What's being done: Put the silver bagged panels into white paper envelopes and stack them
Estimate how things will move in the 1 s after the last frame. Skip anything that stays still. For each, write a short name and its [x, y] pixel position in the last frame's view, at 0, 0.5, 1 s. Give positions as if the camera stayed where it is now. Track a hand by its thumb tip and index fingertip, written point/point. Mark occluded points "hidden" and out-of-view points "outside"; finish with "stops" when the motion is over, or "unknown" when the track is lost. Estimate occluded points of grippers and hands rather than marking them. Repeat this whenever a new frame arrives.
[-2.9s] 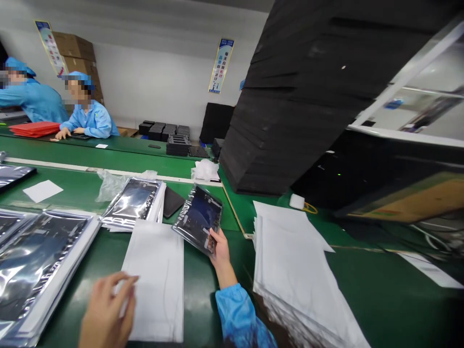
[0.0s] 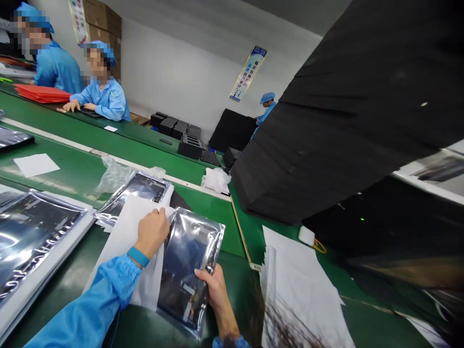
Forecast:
white paper envelope: [133, 251] [123, 252] [121, 255]
silver bagged panel: [188, 271] [180, 278] [179, 288]
right hand: [196, 269]/[202, 269] [205, 257]/[200, 252] [202, 264]/[197, 262]

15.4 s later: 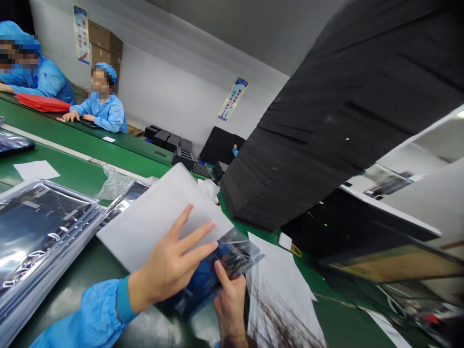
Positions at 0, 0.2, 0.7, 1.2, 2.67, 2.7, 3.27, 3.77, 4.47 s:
white paper envelope: [163, 218] [197, 218] [186, 225] [187, 233] [184, 251] [184, 254] [190, 262] [188, 264] [179, 263]
silver bagged panel: [209, 273] [202, 266] [196, 270] [198, 275] [187, 274] [187, 276] [183, 284] [178, 274] hidden
left hand: [192, 252]/[209, 246] [157, 243]/[152, 238] [168, 253]/[170, 259] [172, 265]/[170, 273] [146, 255]/[144, 258] [145, 255]/[143, 257] [148, 256]/[142, 259] [145, 255]/[146, 253] [145, 254]/[144, 258]
right hand: [218, 258]/[220, 251] [220, 255]/[219, 251] [211, 256]/[210, 258] [211, 258]/[209, 258] unknown

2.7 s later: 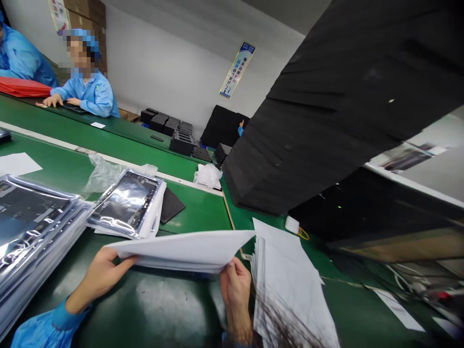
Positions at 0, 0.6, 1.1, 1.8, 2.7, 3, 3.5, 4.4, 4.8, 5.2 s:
white paper envelope: [181, 249] [188, 259] [186, 261] [176, 259] [176, 260] [175, 258] [173, 259] [172, 260] [168, 252] [165, 247]
silver bagged panel: [185, 274] [180, 284] [175, 273] hidden hidden hidden hidden hidden [164, 287] hidden
left hand: [137, 254]/[136, 256] [138, 257]/[133, 259] [135, 256]/[137, 253] [136, 253]/[137, 256] [134, 258]/[137, 252] [136, 254]/[137, 257] [123, 242]/[126, 240] [135, 259]/[135, 264] [139, 260]/[141, 256] [140, 255]/[144, 246]
right hand: [226, 259]/[223, 255] [227, 263]/[226, 259] [221, 265]/[217, 263] [211, 265]/[211, 272] [206, 266]/[205, 265] [201, 266]/[204, 279] [202, 267]/[202, 276] [198, 270]/[198, 278] [199, 263]/[194, 260] [201, 262]/[198, 252]

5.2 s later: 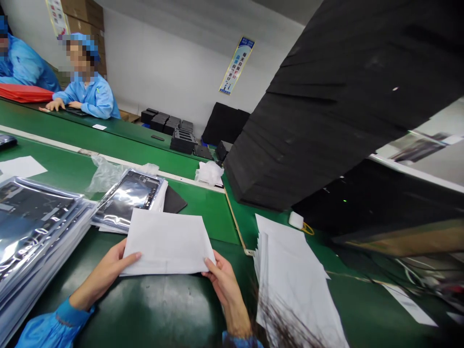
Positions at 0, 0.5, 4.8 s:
white paper envelope: [167, 243] [173, 244] [153, 215]
left hand: [143, 250]/[148, 242] [160, 276]/[158, 256] unknown
right hand: [203, 257]/[201, 247] [192, 257]/[189, 253] [148, 222]/[150, 227]

